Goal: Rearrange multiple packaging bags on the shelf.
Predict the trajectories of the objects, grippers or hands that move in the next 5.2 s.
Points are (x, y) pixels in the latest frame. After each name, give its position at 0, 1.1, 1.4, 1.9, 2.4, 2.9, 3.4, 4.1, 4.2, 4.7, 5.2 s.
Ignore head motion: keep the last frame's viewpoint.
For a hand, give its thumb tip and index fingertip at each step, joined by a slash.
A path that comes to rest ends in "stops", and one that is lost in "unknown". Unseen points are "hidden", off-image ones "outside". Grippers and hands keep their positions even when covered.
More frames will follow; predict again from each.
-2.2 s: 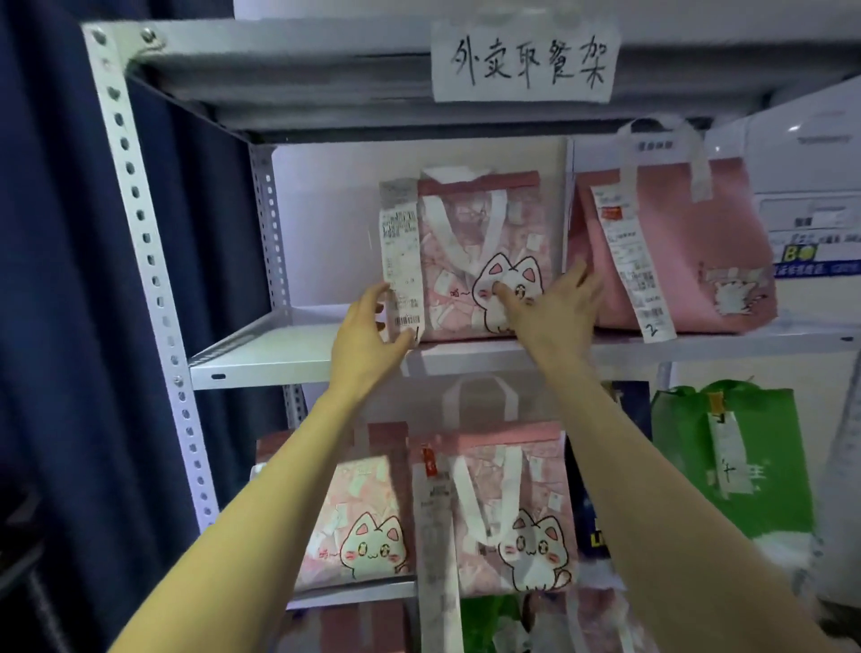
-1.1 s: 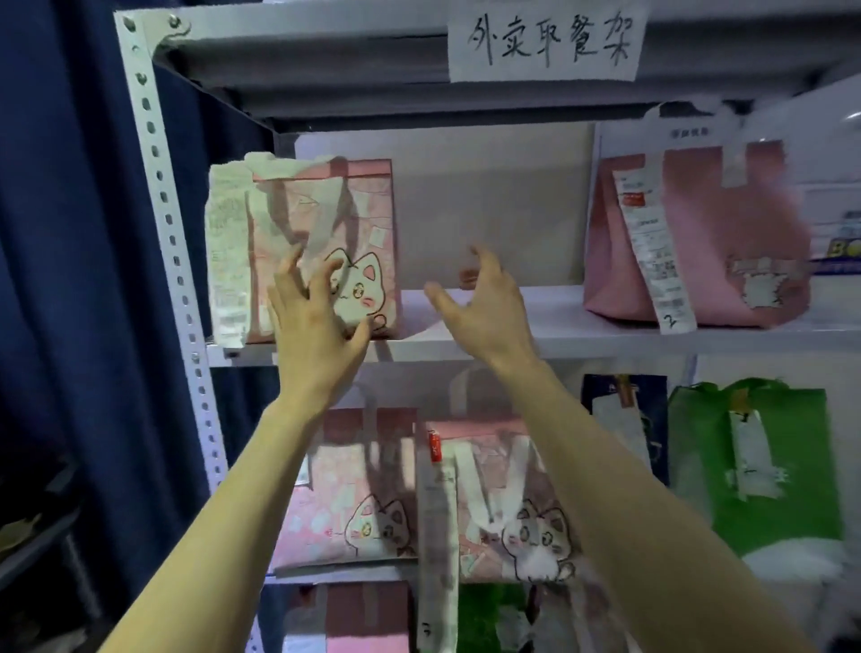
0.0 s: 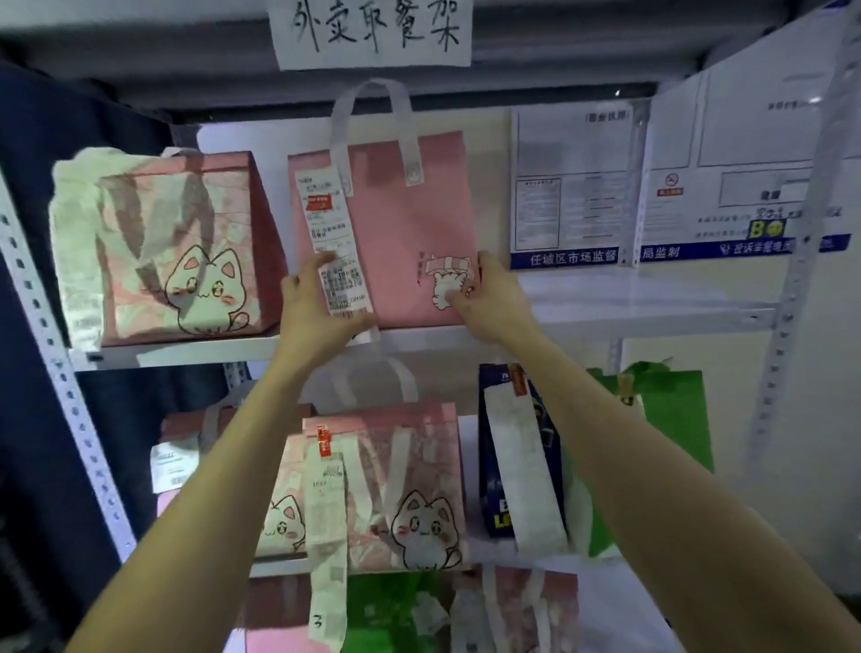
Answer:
plain pink bag marked 2: (390, 232) (374, 253) stops
pink cat bag marked 3: (386, 490) (408, 510) (553, 386) (584, 230) (580, 226) (583, 250) stops
dark blue bag with long receipt: (522, 451) (522, 451) (522, 451) (522, 451) (522, 451) (522, 451) (522, 451) (390, 445) (371, 448) stops
pink cat bag with small barcode label: (242, 487) (242, 487) (242, 487) (242, 487) (242, 487) (242, 487) (242, 487) (242, 487) (242, 487) (250, 481) (204, 533)
left hand: (374, 319)/(335, 256) (323, 513)/(321, 494) (450, 402)/(457, 367) (530, 283)/(515, 244) (540, 293)/(510, 263) (467, 397)/(460, 374) (478, 468)/(477, 478) (355, 475)/(359, 477) (331, 462)/(336, 464) (214, 439)/(215, 428) (179, 456)/(180, 457)
right hand: (452, 293)/(465, 274) (495, 527)/(497, 539) (689, 409)/(692, 419) (665, 273)/(673, 259) (655, 283)/(669, 268) (658, 426)/(659, 418) (578, 586)/(573, 586) (402, 569)/(404, 572) (379, 564)/(380, 567) (309, 566)/(310, 569) (294, 540)/(312, 538)

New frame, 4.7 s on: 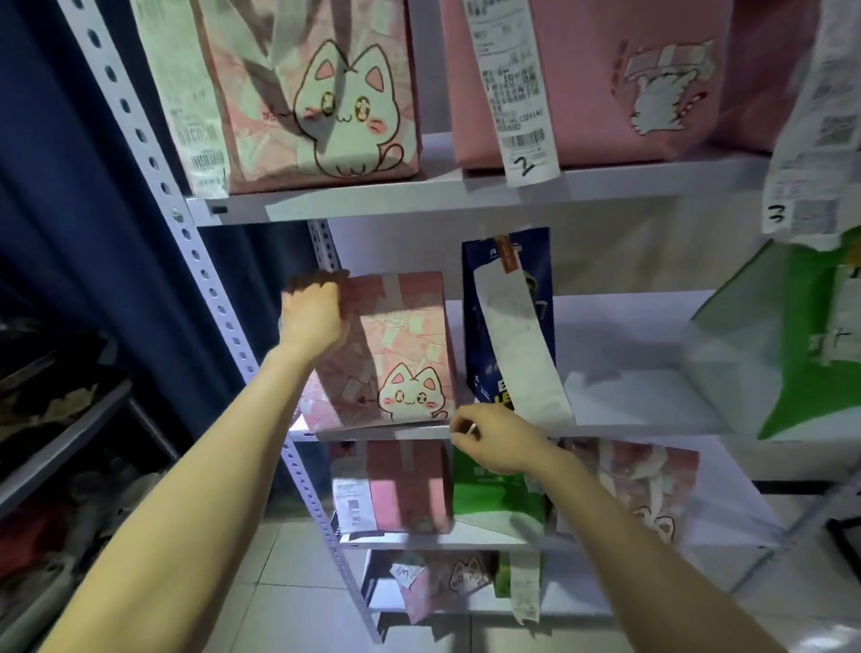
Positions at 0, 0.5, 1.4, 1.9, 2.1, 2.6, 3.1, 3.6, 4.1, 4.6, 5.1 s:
dark blue bag with long receipt: (511, 323) (511, 323) (511, 317) (489, 320) (432, 324) (330, 331) (314, 338) stops
pink cat bag with small barcode label: (374, 353) (355, 398) (698, 487) (653, 435) (595, 412) (487, 347) (498, 342) (568, 340) (544, 333) stops
green pizza bag marked 14: (800, 343) (800, 343) (800, 343) (800, 343) (800, 343) (800, 343) (800, 343) (800, 343) (800, 343) outside (732, 469)
left hand: (336, 310)/(333, 299) (320, 323)/(319, 325) (510, 331)/(478, 322) (468, 324)/(470, 330) (403, 323)/(403, 331) (293, 331)/(298, 338) (383, 346)/(368, 326) (520, 370)/(503, 344) (736, 360)/(723, 341) (808, 396)/(812, 410) (664, 502)/(660, 524)
right hand: (453, 433)/(452, 436) (452, 410)/(461, 409) outside/(851, 440) (800, 375)/(782, 395) (720, 345)/(706, 362) (572, 305)/(565, 309) (577, 306)/(576, 318) (640, 349)/(653, 337) outside outside outside

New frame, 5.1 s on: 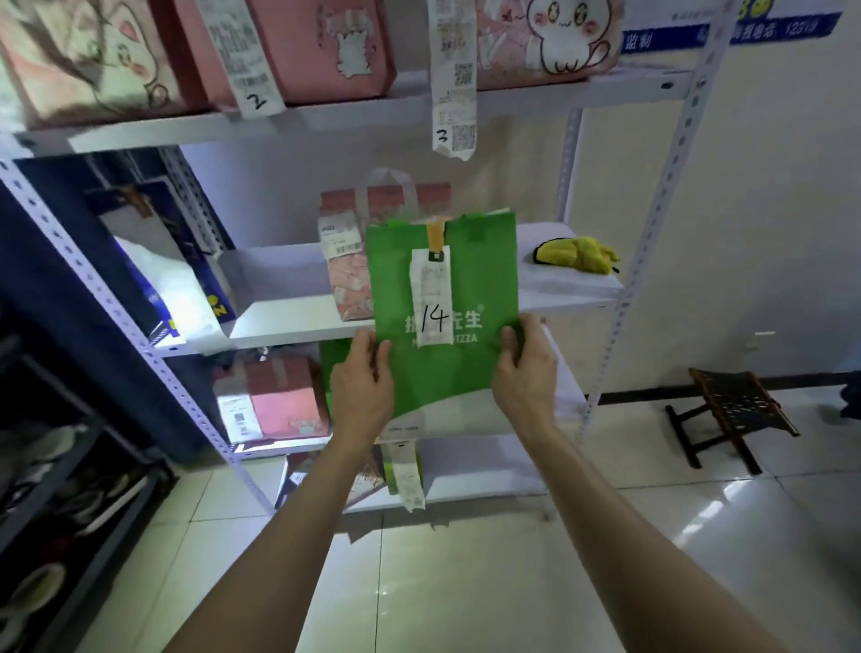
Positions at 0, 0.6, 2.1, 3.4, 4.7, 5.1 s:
pink cat bag with small barcode label: (357, 249) (399, 251) (475, 251) stops
green pizza bag marked 14: (445, 323) (281, 286) (230, 234) (366, 203) stops
left hand: (384, 342)/(380, 356) (221, 320)/(222, 332) (266, 307)/(259, 291) (348, 431)/(352, 416) (410, 434)/(413, 412) (418, 412)/(417, 400)
right hand: (510, 333)/(504, 337) (432, 279)/(470, 267) (351, 309)/(352, 304) (423, 424)/(425, 419) (490, 415)/(513, 398) (509, 390)/(508, 401)

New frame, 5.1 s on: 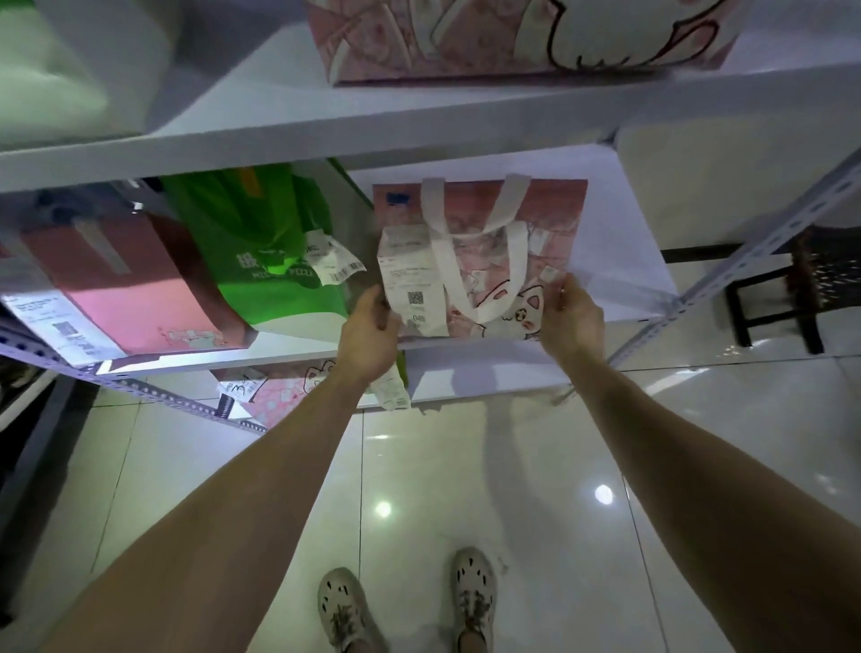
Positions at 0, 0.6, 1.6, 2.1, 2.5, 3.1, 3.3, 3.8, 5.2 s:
pink cat bag with small barcode label: (525, 34) (525, 34) (525, 34) outside outside outside outside (747, 219) (504, 255)
pink cat bag marked 046: (474, 260) (486, 266) (245, 290) (24, 73) (3, 29) outside outside outside outside
left hand: (392, 315)/(391, 291) (401, 312)/(408, 326) outside/(34, 373) outside outside unknown
right hand: (559, 279)/(551, 296) (580, 310)/(565, 298) (582, 233)/(565, 259) outside outside unknown

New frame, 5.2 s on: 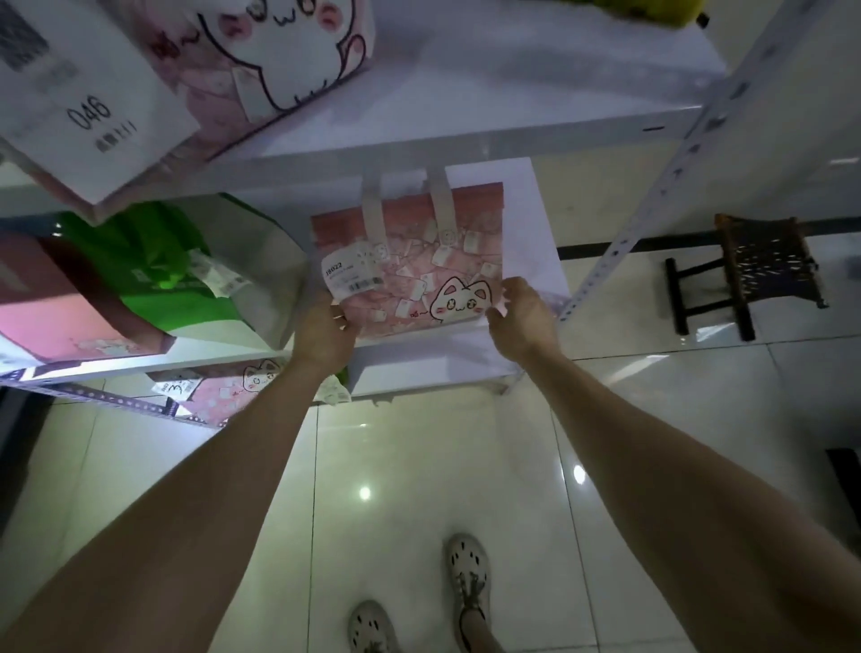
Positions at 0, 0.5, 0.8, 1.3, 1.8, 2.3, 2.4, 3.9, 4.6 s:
pink cat bag marked 046: (188, 74) (188, 74) (188, 74) (188, 74) (188, 74) (188, 74) (188, 74) (188, 74) outside
pink cat bag marked 321: (222, 390) (222, 390) (222, 390) (222, 390) (222, 390) (222, 390) (222, 390) outside outside
left hand: (358, 320)/(353, 301) (194, 420)/(194, 387) (42, 442)/(44, 417) outside (17, 454)/(25, 441) (162, 425)/(156, 421) (173, 402)/(162, 399) outside outside
right hand: (493, 309)/(502, 292) (336, 376)/(340, 364) (181, 393)/(186, 387) (41, 366)/(52, 359) (115, 427)/(126, 426) (213, 444)/(214, 439) (228, 444)/(231, 438) (127, 569)/(149, 582) unknown

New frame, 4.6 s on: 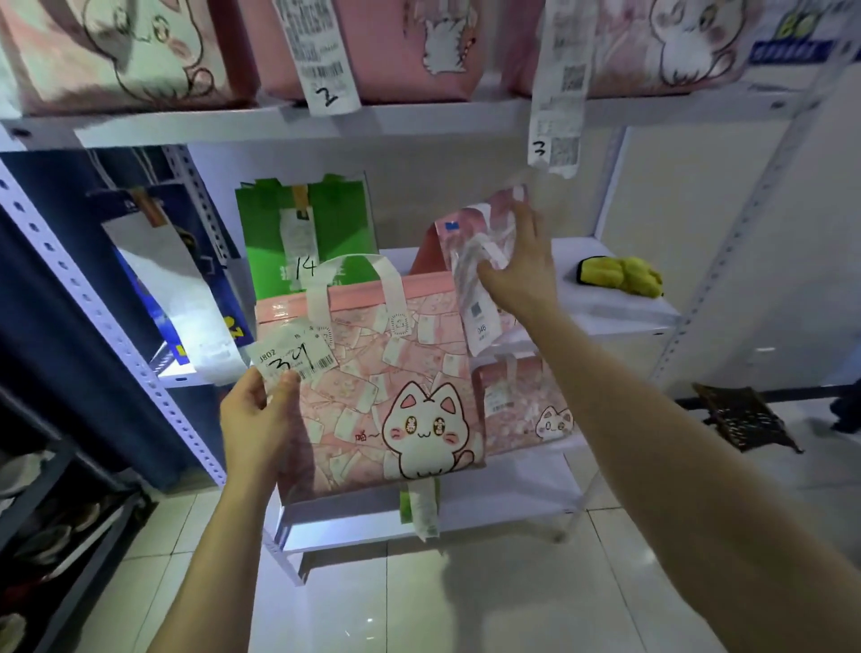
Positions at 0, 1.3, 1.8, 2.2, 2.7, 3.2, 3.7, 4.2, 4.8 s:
pink cat bag marked 046: (482, 269) (670, 422) (597, 452) (564, 465) (554, 484) (513, 478) (464, 519) (407, 541) (371, 565)
pink cat bag marked 321: (370, 388) (510, 286) (490, 259) (483, 256) (479, 258) (497, 252) stops
left hand: (290, 375)/(294, 371) (460, 272)/(459, 262) (441, 263)/(447, 254) (426, 271)/(423, 259) (411, 289)/(413, 279) (495, 428)/(487, 418) (451, 473)/(451, 485) (388, 501)/(385, 516) (312, 525)/(314, 538)
right hand: (483, 261)/(511, 206) (698, 338)/(703, 345) (638, 378)/(641, 382) (595, 399)/(595, 405) (579, 409)/(577, 416) (528, 418)/(534, 425) (528, 451)/(526, 428) (519, 475)/(508, 477) (429, 510)/(425, 507)

